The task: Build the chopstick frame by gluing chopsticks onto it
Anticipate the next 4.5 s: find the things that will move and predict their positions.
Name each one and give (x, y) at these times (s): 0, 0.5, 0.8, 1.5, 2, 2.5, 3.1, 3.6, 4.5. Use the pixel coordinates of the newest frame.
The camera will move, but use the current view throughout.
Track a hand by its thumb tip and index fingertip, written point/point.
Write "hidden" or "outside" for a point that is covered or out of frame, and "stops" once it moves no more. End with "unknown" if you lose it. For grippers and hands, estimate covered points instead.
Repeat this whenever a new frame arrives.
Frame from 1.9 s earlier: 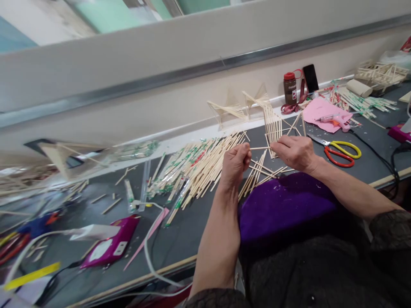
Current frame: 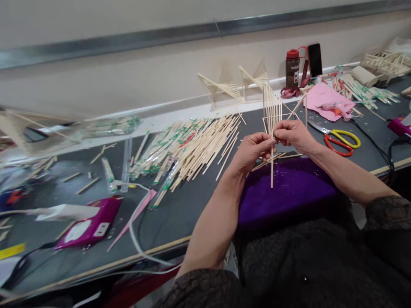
wooden chopstick: (272, 159) (280, 132) (286, 112) (287, 99) (283, 108) (283, 111) (282, 112) stops
left hand: (278, 142)/(273, 146) (278, 143)/(276, 146) (279, 137)/(277, 139) (278, 134)/(288, 133) (278, 126)/(291, 126) (280, 128)/(291, 125) (282, 127)/(289, 127) (283, 126)/(291, 128) (284, 128)/(292, 128)
right hand: (276, 134)/(276, 137) (284, 111)/(285, 114) (292, 84)/(296, 89) (291, 76)/(291, 77) (283, 89)/(285, 90) (283, 93)/(284, 94) (282, 97)/(283, 96) (282, 100)/(280, 101) (282, 101)/(279, 101)

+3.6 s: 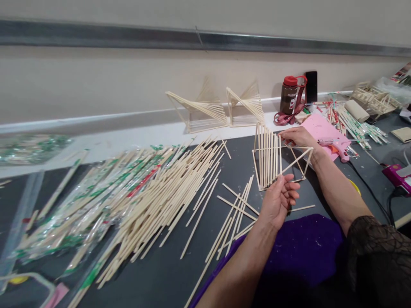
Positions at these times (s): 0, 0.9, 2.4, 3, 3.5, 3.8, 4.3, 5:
left hand: (283, 174)/(293, 178) (283, 175)/(294, 178) (283, 173)/(296, 177) (284, 173)/(298, 178) (283, 173)/(299, 178) stops

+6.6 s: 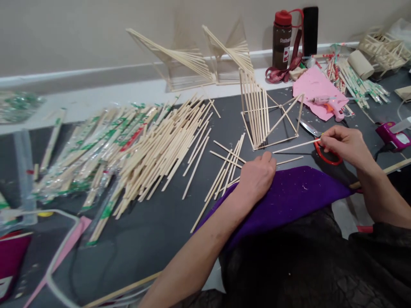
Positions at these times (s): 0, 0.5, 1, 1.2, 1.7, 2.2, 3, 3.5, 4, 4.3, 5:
wooden chopstick: (297, 146) (297, 158) stops
wooden chopstick: (288, 161) (289, 141) (312, 128) (299, 139) (298, 127) (287, 89) (272, 111) (271, 112) (268, 113) (265, 111) hidden
left hand: (267, 166)/(269, 170) (267, 154)/(269, 155) (266, 165)/(267, 168) (270, 157)/(274, 158) (295, 152)/(296, 153) (275, 140)/(281, 140) (266, 133)/(282, 132) (268, 133)/(280, 132) (268, 133)/(280, 134) (268, 131)/(280, 134) (278, 137)/(283, 143)
right hand: (322, 140)/(323, 143) (315, 155)/(313, 154) (316, 112)/(317, 121) (303, 121)/(304, 129) (301, 108)/(304, 104) (289, 53)/(295, 58) (272, 88)/(275, 88) (272, 91)/(274, 92) (272, 97)/(267, 98) (273, 96)/(268, 99) (289, 76)/(287, 79)

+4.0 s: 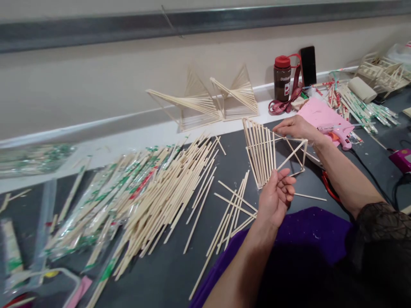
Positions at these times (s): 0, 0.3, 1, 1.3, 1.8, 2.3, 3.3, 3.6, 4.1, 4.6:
wooden chopstick: hidden hidden hidden hidden hidden hidden hidden (211, 188) (217, 194) (230, 194)
left hand: (275, 170)/(288, 173) (275, 168)/(288, 172) (286, 185)/(292, 192) (225, 198)/(229, 195) (207, 208)/(211, 196) (224, 240)/(225, 229) (229, 202)/(230, 203) (207, 202)/(211, 201) (213, 225)/(210, 212) (224, 216)/(224, 207)
right hand: (278, 132)/(272, 133) (278, 132)/(274, 134) (293, 117)/(291, 120) (320, 139)/(313, 142) (268, 209)/(272, 209) (259, 212)/(263, 208) (251, 221)/(257, 216) (251, 219)/(256, 214) (268, 208)/(272, 204) (270, 209)/(271, 209)

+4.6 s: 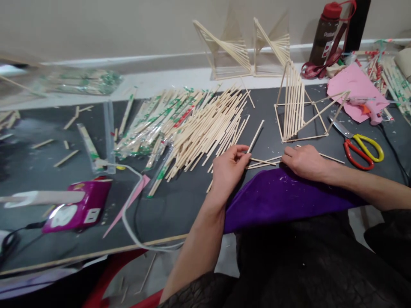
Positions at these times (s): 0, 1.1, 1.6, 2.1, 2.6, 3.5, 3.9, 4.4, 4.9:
wooden chopstick: hidden hidden hidden (306, 118) (321, 144) (294, 140) (295, 140) (294, 140) (297, 146)
wooden chopstick: (255, 139) (278, 148) (283, 152) (285, 154) (277, 140) (291, 142) (292, 141) (291, 141) (293, 148)
left hand: (248, 154)/(247, 150) (272, 157)/(273, 155) (274, 160)/(276, 158) (275, 161)/(278, 160) (283, 159)/(281, 159) (292, 150)/(295, 151) (293, 151)/(295, 153) (292, 152)/(295, 151) (290, 148)/(291, 149)
right hand: (287, 160)/(286, 162) (303, 131)/(295, 119) (305, 113)/(295, 114) (302, 119)/(301, 111) (317, 145)/(316, 137) (294, 144)/(290, 145) (294, 145)/(291, 149) (295, 145)/(290, 149) (299, 142)/(293, 145)

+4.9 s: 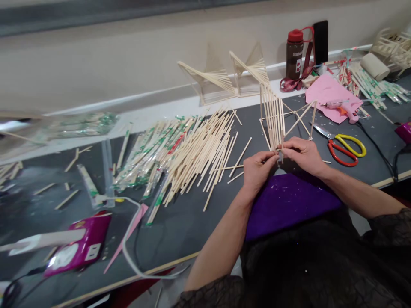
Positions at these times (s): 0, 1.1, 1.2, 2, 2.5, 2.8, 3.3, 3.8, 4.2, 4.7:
wooden chopstick: (282, 154) (269, 149) (280, 145) (278, 161) stops
wooden chopstick: hidden hidden hidden hidden hidden hidden hidden (225, 168) (226, 167) (204, 148)
left hand: (277, 157)/(278, 157) (270, 159)/(272, 158) (276, 164)/(280, 162) (210, 161)/(215, 160) (237, 168)/(240, 166) (238, 167)/(240, 160) (227, 170)/(229, 167) (211, 168)/(216, 165) (215, 174)/(217, 173) (215, 162)/(217, 159)
right hand: (283, 150)/(278, 153) (271, 151)/(265, 147) (275, 147)/(270, 147) (275, 159)/(276, 163) (275, 159)/(278, 165) stops

